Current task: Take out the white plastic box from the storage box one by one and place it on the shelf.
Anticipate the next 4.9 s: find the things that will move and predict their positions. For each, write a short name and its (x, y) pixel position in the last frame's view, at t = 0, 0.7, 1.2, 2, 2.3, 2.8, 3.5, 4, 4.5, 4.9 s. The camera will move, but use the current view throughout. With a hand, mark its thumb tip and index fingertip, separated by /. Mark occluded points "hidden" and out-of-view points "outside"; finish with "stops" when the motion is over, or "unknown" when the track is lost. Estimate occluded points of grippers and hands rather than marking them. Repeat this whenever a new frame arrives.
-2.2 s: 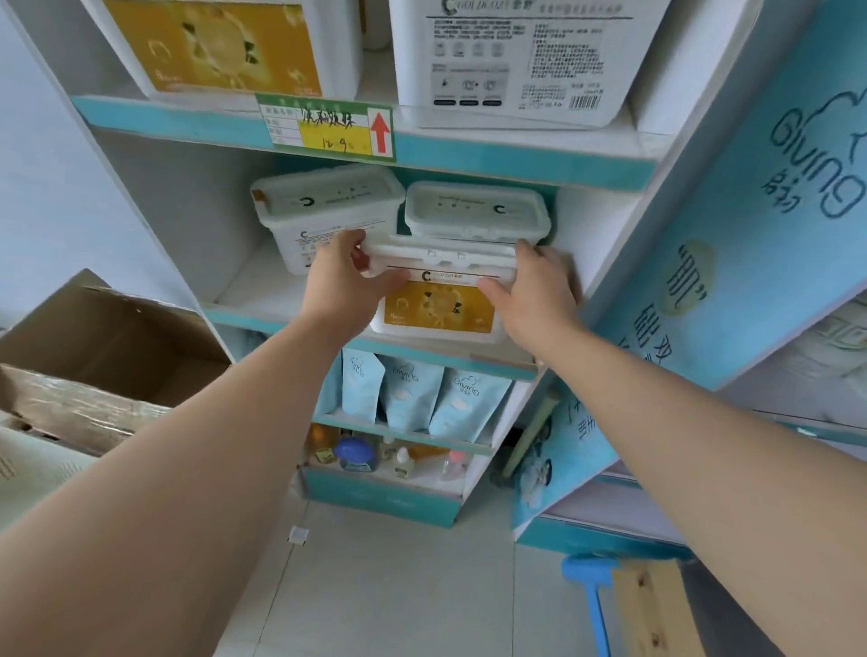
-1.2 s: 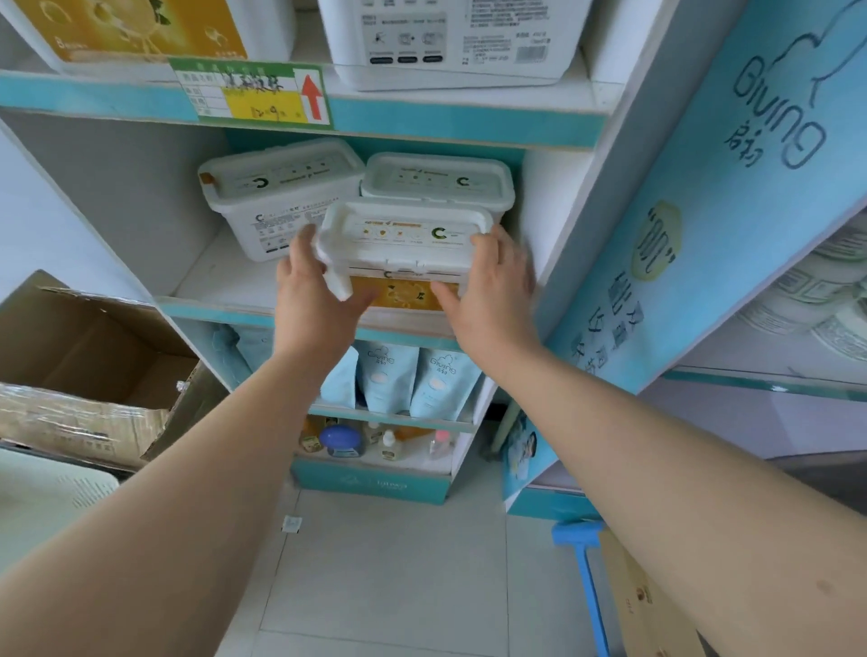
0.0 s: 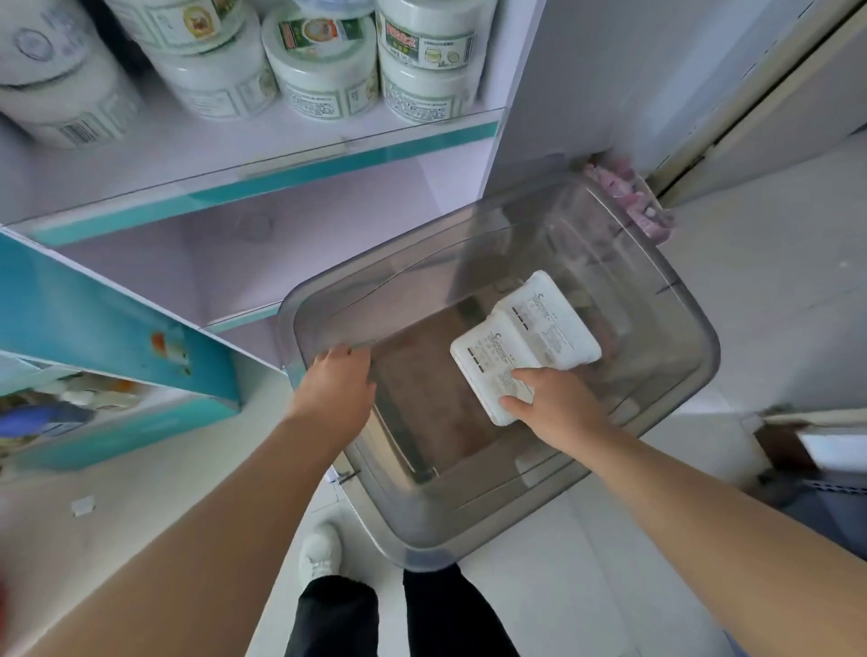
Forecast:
white plastic box with yellow label: (496, 368) (473, 371) (472, 380) (106, 336) outside outside outside outside outside outside
left hand: (370, 376)/(364, 361) (415, 353)/(406, 341) (475, 349)/(462, 331) outside outside unknown
right hand: (503, 394)/(514, 369) (491, 382)/(513, 380) (494, 381)/(513, 383) (150, 392)/(193, 374) outside outside outside outside outside (421, 363)/(450, 323)

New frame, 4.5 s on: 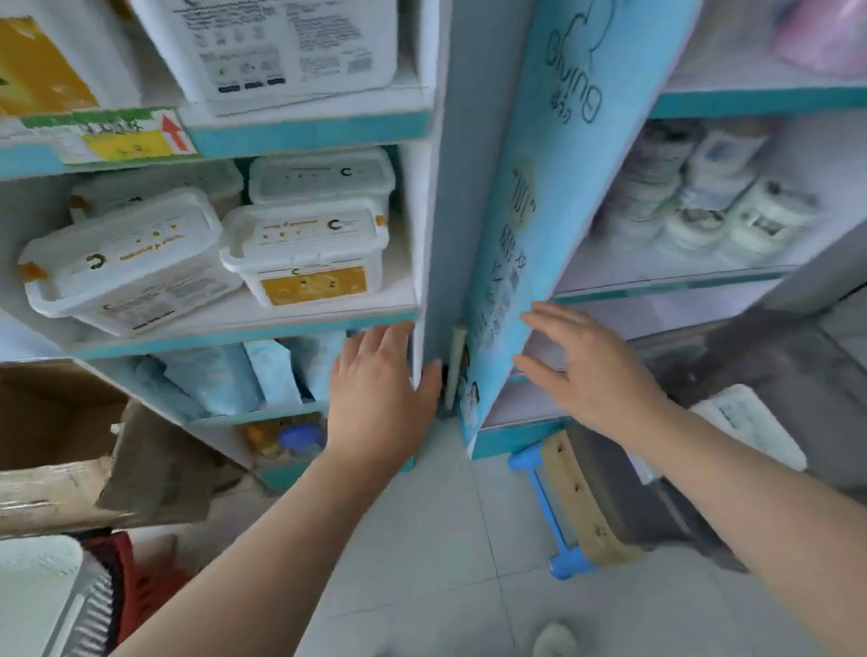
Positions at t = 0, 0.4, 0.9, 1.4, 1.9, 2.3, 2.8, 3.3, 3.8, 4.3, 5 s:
white plastic box with yellow label: (745, 427) (745, 427) (756, 424) (728, 437) (706, 437) (735, 390) (627, 329) (247, 288) (260, 218) (278, 204) (256, 212)
left hand: (432, 357)/(407, 322) (703, 374)/(682, 347) (745, 384)/(723, 371) (728, 411)/(722, 394) (711, 412)/(689, 407) (740, 374)/(707, 353) (634, 340)/(608, 318) (195, 336)/(154, 294) (204, 225)/(194, 225) (233, 216)/(205, 195) (90, 193)/(55, 130)
right hand: (515, 357)/(521, 314) (805, 401)/(804, 382) (813, 431)/(810, 429) (767, 440)/(779, 445) (753, 432)/(766, 435) (795, 403)/(817, 404) (701, 361)/(726, 342) (310, 335)/(333, 305) (313, 243)/(351, 178) (304, 215)/(349, 190) (229, 171)/(223, 115)

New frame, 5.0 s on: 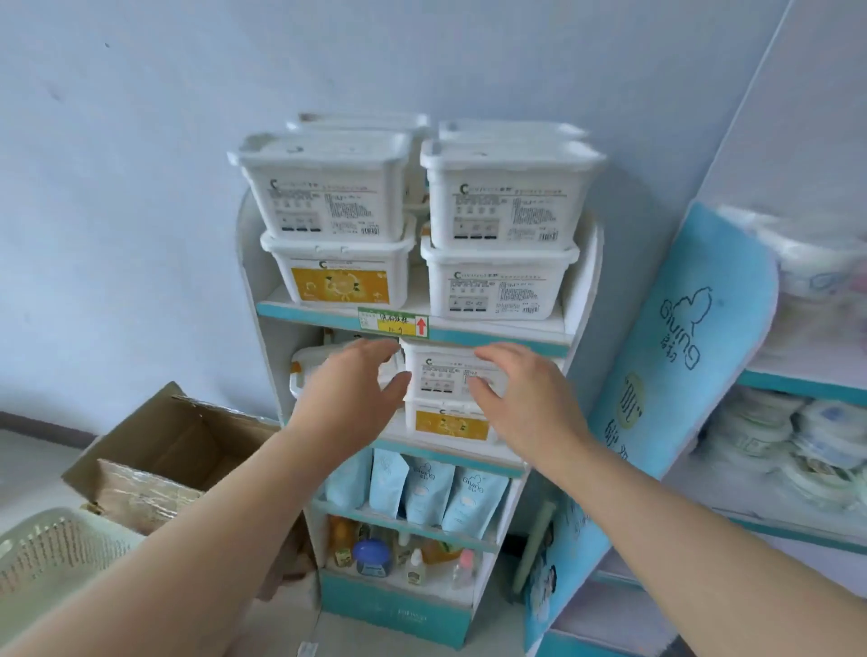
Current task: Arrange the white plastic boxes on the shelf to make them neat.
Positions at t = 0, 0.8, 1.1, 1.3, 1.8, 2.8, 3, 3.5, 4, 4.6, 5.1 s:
white plastic box with yellow label: (325, 186) (351, 208) (355, 210) (352, 206) (349, 216) (318, 214) (318, 207) (333, 198) (334, 188) stops
white plastic box with yellow label: (363, 125) (363, 125) (363, 125) (363, 125) (363, 125) (363, 125) (363, 125) (363, 125) (360, 129) (363, 113) (383, 93)
left hand: (408, 367)/(399, 334) (285, 172)/(268, 132) (284, 166)/(279, 145) (269, 149)/(270, 150) (267, 141)/(284, 146) (260, 145)/(267, 158) (257, 149)/(256, 174) (278, 158)/(276, 175) (311, 119)/(292, 128) (306, 69)/(299, 89) (320, 7)/(322, 31)
right hand: (472, 373)/(473, 343) (359, 173)/(375, 109) (342, 189)/(379, 119) (332, 175)/(372, 111) (328, 184)/(351, 152) (349, 181)/(357, 167) (352, 176)/(361, 163) (344, 178)/(369, 166) (409, 133)/(413, 125) (400, 98)/(402, 90) (399, 43)/(396, 46)

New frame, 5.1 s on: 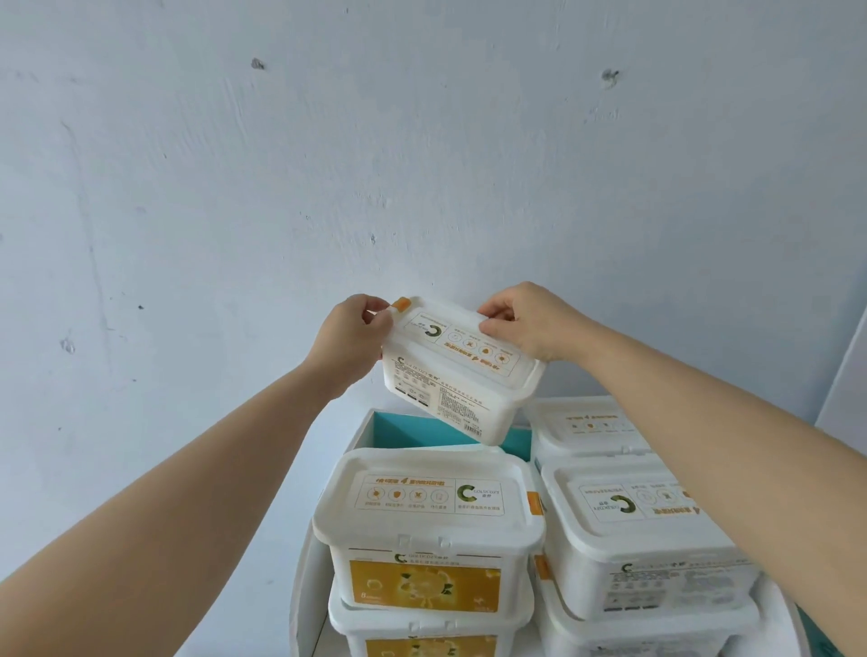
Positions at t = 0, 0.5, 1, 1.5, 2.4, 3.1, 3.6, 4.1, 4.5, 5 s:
white plastic box with yellow label: (428, 531) (428, 531) (428, 531) (428, 531) (428, 531) (428, 531) (428, 531) (423, 532) (425, 535) (416, 514)
white plastic box with yellow label: (458, 368) (458, 347) (419, 344) (427, 405) (432, 419) (427, 417) (434, 414) stops
left hand: (398, 301)/(392, 313) (452, 348)/(446, 349) (384, 325)/(386, 335) (409, 367)/(409, 379) (382, 411)/(377, 432) (378, 390)/(375, 407) (354, 428)/(347, 396) (394, 644)/(370, 508) (377, 640)/(358, 519) (358, 608)/(340, 488)
right hand: (480, 327)/(472, 324) (492, 309)/(491, 308) (461, 314)/(449, 294) (474, 405)/(481, 387) (490, 449)/(482, 433) (472, 452)/(473, 435) (467, 452)/(469, 430) (513, 594)/(492, 522) (510, 648)/(495, 521) (486, 644)/(473, 512)

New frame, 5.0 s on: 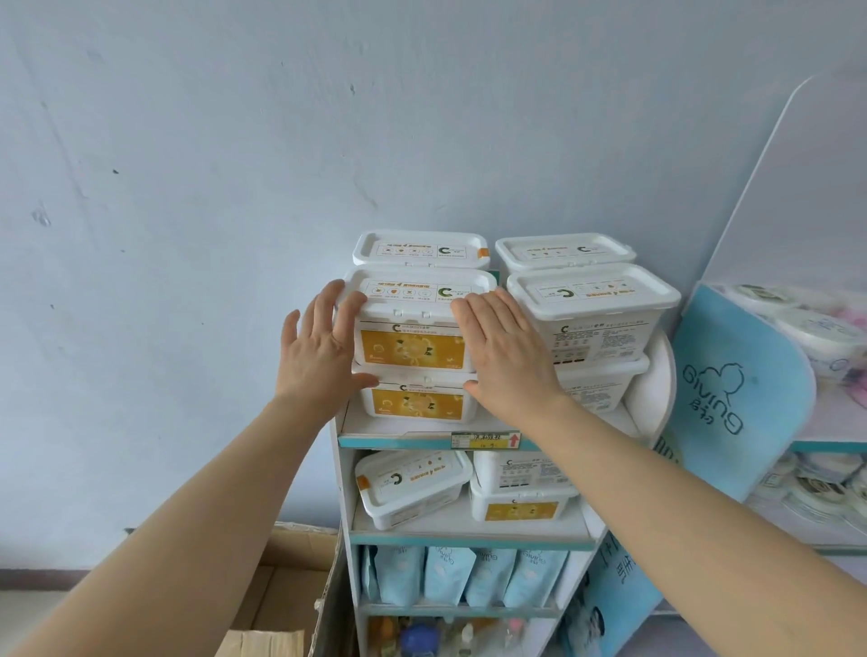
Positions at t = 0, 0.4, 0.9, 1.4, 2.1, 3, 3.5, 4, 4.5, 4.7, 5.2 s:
stack of two white plastic boxes: (589, 345) (589, 345) (589, 345) (579, 348) (604, 356) (581, 368) (608, 381) (588, 380) (549, 370) (537, 369) (577, 361)
left hand: (379, 386)/(357, 299) (395, 355)/(367, 289) (544, 370)/(532, 336) (551, 361)/(524, 353) (574, 369)/(525, 349) (550, 368)/(540, 385) (624, 354)/(565, 363) (603, 381)/(590, 360) (545, 395)/(547, 371) (525, 389)/(509, 371) (604, 394)/(557, 369)
right hand: (474, 394)/(463, 306) (469, 378)/(470, 297) (634, 364)/(660, 292) (623, 343)/(636, 287) (653, 335)/(686, 281) (647, 407)/(644, 322) (681, 436)/(679, 349) (639, 414)/(619, 339) (606, 403)/(561, 329) (587, 395)/(543, 330) (606, 387)/(593, 314)

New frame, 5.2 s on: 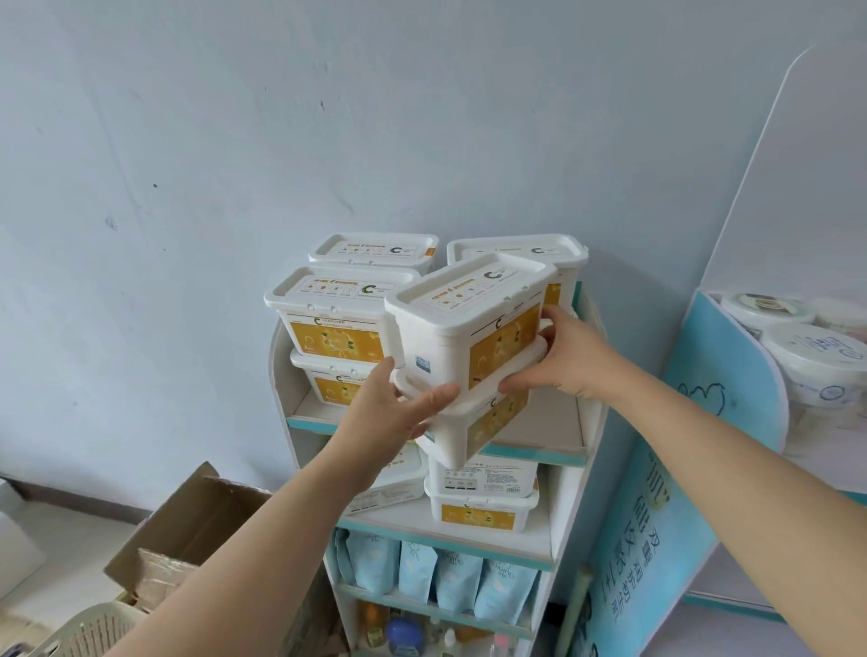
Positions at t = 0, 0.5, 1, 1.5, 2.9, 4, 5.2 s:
stack of two white plastic boxes: (470, 359) (502, 346) (502, 348) (500, 343) (492, 346) (487, 345) (481, 350)
left hand: (459, 390)/(439, 365) (476, 391)/(453, 334) (456, 374)/(456, 356) (455, 368)/(450, 331) (465, 283)/(453, 249) (338, 347)/(292, 268) (322, 444)/(320, 430)
right hand: (496, 388)/(514, 314) (522, 369)/(539, 330) (529, 376)/(550, 359) (524, 371)/(549, 362) (522, 273)/(546, 256) (476, 349)/(474, 316) (430, 471)/(448, 441)

